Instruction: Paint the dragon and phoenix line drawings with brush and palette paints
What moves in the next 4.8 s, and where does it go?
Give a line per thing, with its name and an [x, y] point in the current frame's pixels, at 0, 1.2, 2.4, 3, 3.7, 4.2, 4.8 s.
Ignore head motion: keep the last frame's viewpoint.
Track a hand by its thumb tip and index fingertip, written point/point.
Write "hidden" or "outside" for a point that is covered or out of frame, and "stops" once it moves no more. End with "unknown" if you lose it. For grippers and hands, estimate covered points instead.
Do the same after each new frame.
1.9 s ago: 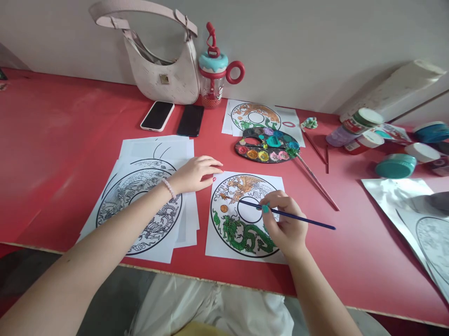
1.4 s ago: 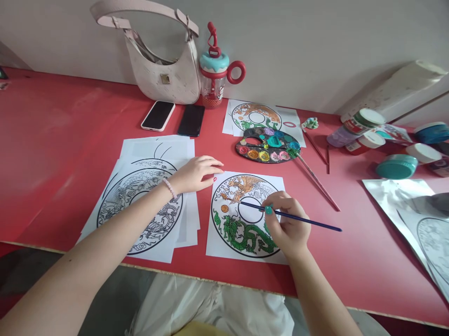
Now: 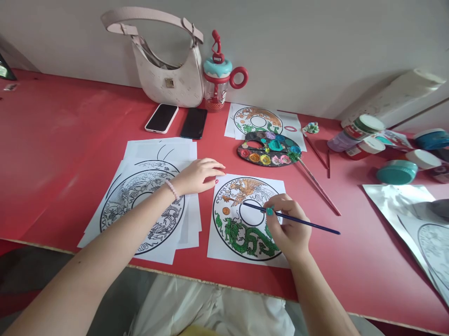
blue-handled paintbrush: [286, 217] [280, 214] [277, 215] [273, 213] [271, 211] [274, 214] [272, 215]
right hand: [269, 210]/[272, 214] [268, 209]/[270, 214] [266, 208]/[268, 213] [265, 208]/[265, 213] [262, 208]/[262, 211] stops

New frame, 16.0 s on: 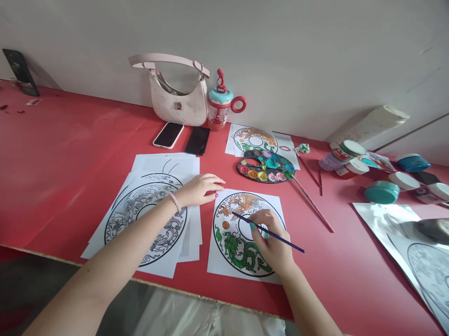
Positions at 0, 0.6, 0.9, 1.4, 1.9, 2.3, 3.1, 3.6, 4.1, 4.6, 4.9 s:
blue-handled paintbrush: [264, 230] [265, 234] [263, 234] [266, 235] [268, 226] [266, 227] [265, 226] [265, 225] [268, 225] [275, 228] [296, 223]
right hand: [254, 224]/[254, 226] [256, 229]/[257, 233] [254, 230]/[255, 233] [256, 230]/[257, 234] [258, 222]/[257, 222] [256, 221]/[257, 224] [256, 221]/[254, 223] [256, 220]/[254, 222] [258, 221]/[258, 222] [263, 221]/[263, 224] [284, 215]/[282, 208]

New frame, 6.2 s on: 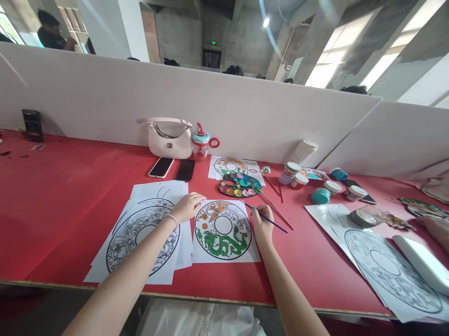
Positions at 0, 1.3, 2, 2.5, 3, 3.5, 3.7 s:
blue-handled paintbrush: [266, 217] [259, 216] [260, 216] [256, 222] [250, 226] stops
right hand: [254, 208]/[257, 211] [250, 209]/[252, 209] [250, 208]/[250, 209] [246, 217]/[247, 217] [240, 224]/[241, 223] stops

